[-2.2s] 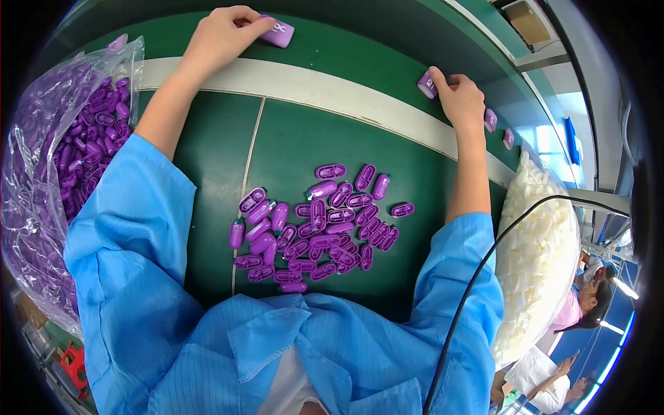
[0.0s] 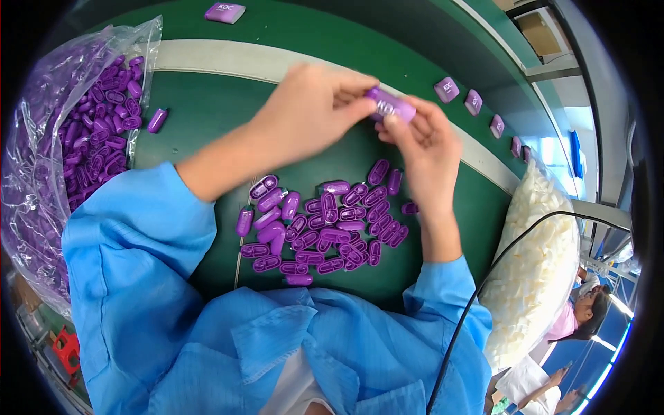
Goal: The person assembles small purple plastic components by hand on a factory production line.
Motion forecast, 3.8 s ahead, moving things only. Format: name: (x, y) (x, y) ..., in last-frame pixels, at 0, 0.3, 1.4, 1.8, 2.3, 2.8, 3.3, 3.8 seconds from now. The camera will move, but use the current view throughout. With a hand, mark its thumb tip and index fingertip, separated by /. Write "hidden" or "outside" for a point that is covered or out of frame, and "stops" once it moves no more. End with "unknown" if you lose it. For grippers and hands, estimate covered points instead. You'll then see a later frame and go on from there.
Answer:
purple KDC case: (391, 106) (321, 30) (250, 10) stops
purple KDC case: (446, 89) (439, 86) (394, 124) (391, 127) (396, 135) (338, 37) (304, 28) (304, 28)
purple KDC case: (473, 102) (473, 102) (473, 102) (473, 102) (473, 102) (430, 64) (402, 117) (403, 118)
small purple cap: hidden hidden (371, 115) (371, 113) (375, 122) (327, 27) (294, 27) (294, 27)
left hand: (364, 105)/(370, 84) (313, 16)/(301, 15) (361, 126)/(378, 104) (366, 126)/(374, 107) (369, 134)/(380, 107) (330, 34)/(322, 26) (358, 198)/(355, 184) (346, 179)/(336, 165)
right hand: (397, 114)/(405, 98) (446, 68)/(463, 74) (388, 128)/(391, 113) (386, 134)/(391, 117) (385, 141)/(394, 123) (423, 52)/(440, 52) (400, 115)/(408, 104) (407, 120)/(403, 113)

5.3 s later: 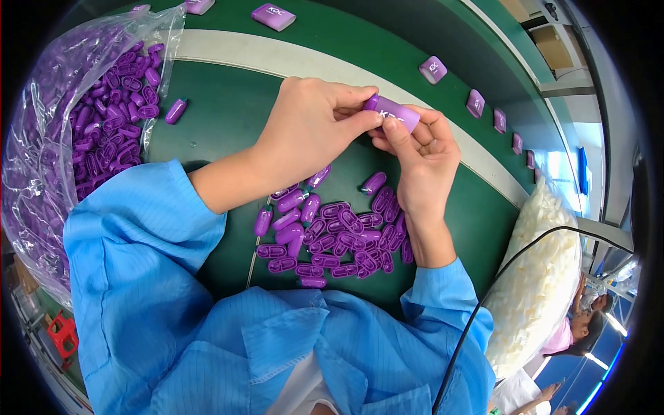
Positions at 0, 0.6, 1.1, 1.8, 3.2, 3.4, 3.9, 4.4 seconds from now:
purple KDC case: (394, 113) (402, 111) (361, 126) (314, 26) (180, 5) stops
purple KDC case: (433, 70) (433, 70) (433, 70) (383, 42) (399, 119) (399, 120) (388, 125) (335, 38)
small purple cap: (370, 103) (379, 97) (340, 56) (300, 21) (252, 18) (252, 18) hidden hidden
left hand: (371, 119)/(374, 93) (370, 113)/(386, 88) (364, 29)/(404, 97) (318, 23)/(314, 11) (367, 116)/(377, 95) (369, 120)/(378, 101) (363, 129)/(373, 102) (318, 33)/(307, 29)
right hand: (389, 121)/(397, 108) (404, 110)/(395, 106) (369, 121)/(358, 111) (390, 29)/(408, 31) (392, 124)/(394, 108) (392, 125)/(394, 108) (382, 133)/(390, 115) (435, 97)/(459, 76)

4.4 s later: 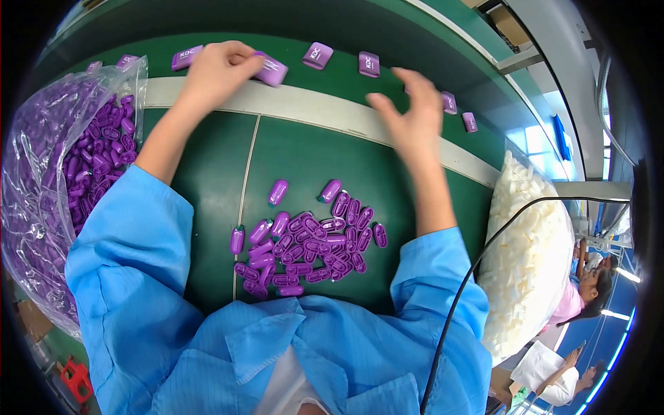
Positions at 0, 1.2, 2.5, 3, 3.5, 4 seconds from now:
purple KDC case: (269, 68) (169, 66) stops
purple KDC case: (317, 55) (423, 167) (356, 142) (365, 135) (365, 132) (371, 129)
purple KDC case: (448, 102) (445, 176) (444, 184) stops
left hand: (263, 63)/(255, 59) (407, 172)/(422, 146) (286, 146)/(316, 146) (295, 160)/(317, 149) (307, 132)/(316, 124) (311, 149)/(321, 135)
right hand: (381, 99)/(402, 73) (433, 182)/(438, 152) (360, 137)/(362, 128) (369, 133)/(367, 124) (369, 131)/(365, 120) (372, 128)/(371, 118)

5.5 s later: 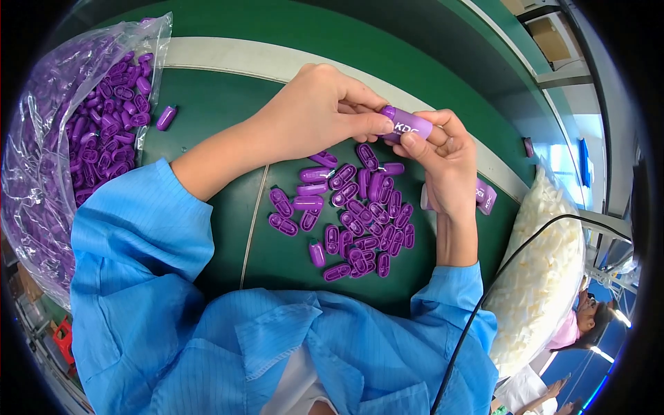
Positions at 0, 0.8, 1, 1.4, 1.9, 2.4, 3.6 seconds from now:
purple KDC case: (407, 127) (387, 77) (329, 30) (190, 9) stops
purple KDC case: (426, 196) (426, 196) (426, 196) (433, 200) (423, 120) (406, 130) (403, 136)
small purple cap: (387, 113) (372, 60) (351, 46) (306, 19) (306, 19) (306, 19) hidden
small purple cap: hidden (326, 157) (326, 157) (326, 157) (375, 106) (385, 113) (384, 125)
left hand: (381, 127)/(387, 113) (367, 67)/(361, 64) (325, 19)/(310, 20) (313, 134)/(335, 116) (378, 128)/(390, 111) (374, 123)/(385, 101) (376, 137)/(390, 112)
right hand: (405, 133)/(414, 116) (433, 119)/(442, 106) (462, 163)/(466, 168) (438, 218)/(434, 183) (422, 122)/(414, 109) (398, 136)/(400, 116) (394, 144)/(405, 123)

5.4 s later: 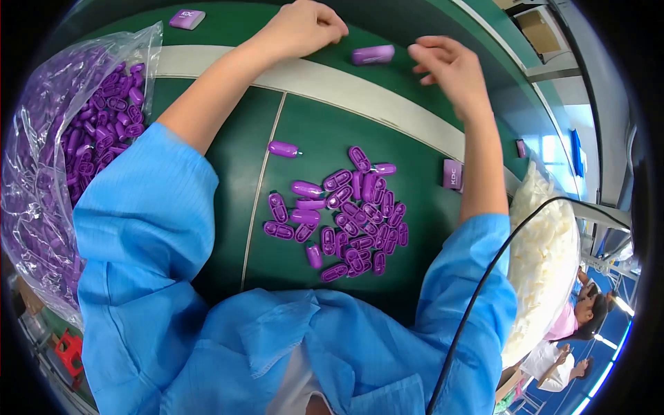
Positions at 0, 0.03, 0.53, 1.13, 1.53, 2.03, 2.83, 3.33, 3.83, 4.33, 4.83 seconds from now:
purple KDC case: hidden hidden (454, 76) (412, 119) (397, 122) (392, 128) (297, 29) stops
purple KDC case: (522, 157) (522, 157) (522, 157) (522, 157) (522, 157) (522, 157) (461, 94) (395, 128) (394, 131) (385, 134) (302, 78)
purple KDC case: (521, 148) (521, 148) (521, 148) (521, 148) (521, 148) (521, 148) (521, 148) (521, 148) (521, 148) (521, 148) (399, 69)
small purple cap: (283, 148) (283, 148) (296, 143) (371, 107) (373, 111) (367, 118) (335, 25) (335, 25) (335, 25) (335, 25) (297, 12)
small purple cap: hidden hidden hidden hidden hidden hidden (364, 159) (368, 107) (370, 116) (365, 123) (296, 32)
left hand: (344, 37)/(345, 36) (341, 35)/(342, 32) (296, 150)/(315, 125) (366, 124)/(373, 103) (366, 126)/(374, 104) (361, 136)/(369, 104) (371, 105)/(388, 89) (371, 125)/(382, 101) (364, 131)/(374, 111) (364, 140)/(371, 111) (301, 6)/outside
right hand: (408, 55)/(414, 44) (419, 54)/(429, 43) (441, 82)/(452, 67) (405, 113)/(403, 103) (390, 126)/(390, 110) (382, 137)/(388, 114) (442, 93)/(457, 82) (392, 134)/(387, 119) (386, 137)/(387, 118) (379, 144)/(384, 122) (400, 68)/(406, 64)

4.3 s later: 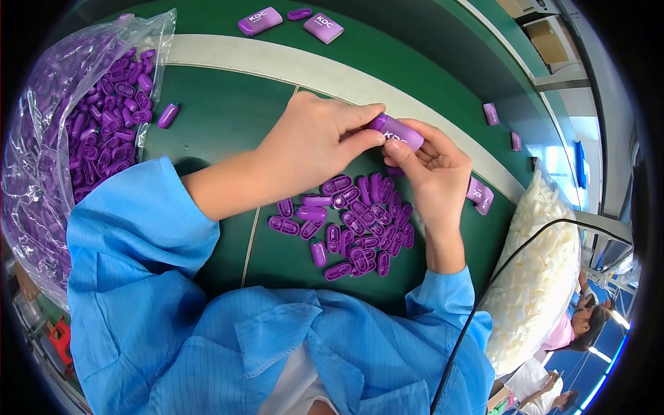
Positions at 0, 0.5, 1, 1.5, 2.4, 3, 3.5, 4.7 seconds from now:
purple KDC case: (323, 27) (323, 27) (323, 27) (350, 41) (404, 122) (403, 128) (354, 26) (293, 10)
purple KDC case: (398, 133) (314, 69) (237, 30) (185, 13) (185, 13) (185, 13) (185, 13) hidden
purple KDC case: (491, 113) (410, 70) (351, 113) (350, 138) stops
purple KDC case: (516, 141) (516, 141) (516, 141) (516, 141) (516, 141) (516, 141) (434, 66) (405, 121)
small purple cap: (299, 13) (286, 5) outside outside (384, 108) (380, 116) (342, 13) (278, 6)
small purple cap: (377, 121) (311, 25) (311, 25) hidden hidden hidden hidden hidden
small purple cap: (305, 180) (305, 180) (305, 180) (305, 180) (305, 180) (305, 180) (305, 180) (380, 111)
left hand: (373, 139)/(382, 109) (315, 1)/outside outside outside (371, 121)/(383, 104) (378, 131)/(387, 102) (345, 25)/(340, 12) (370, 124)/(378, 102)
right hand: (388, 144)/(394, 122) (412, 69)/(418, 65) (353, 83)/(355, 73) (347, 64)/(354, 32) (398, 134)/(401, 105) (396, 141)/(402, 112) (429, 59)/(446, 47) (395, 128)/(394, 108)

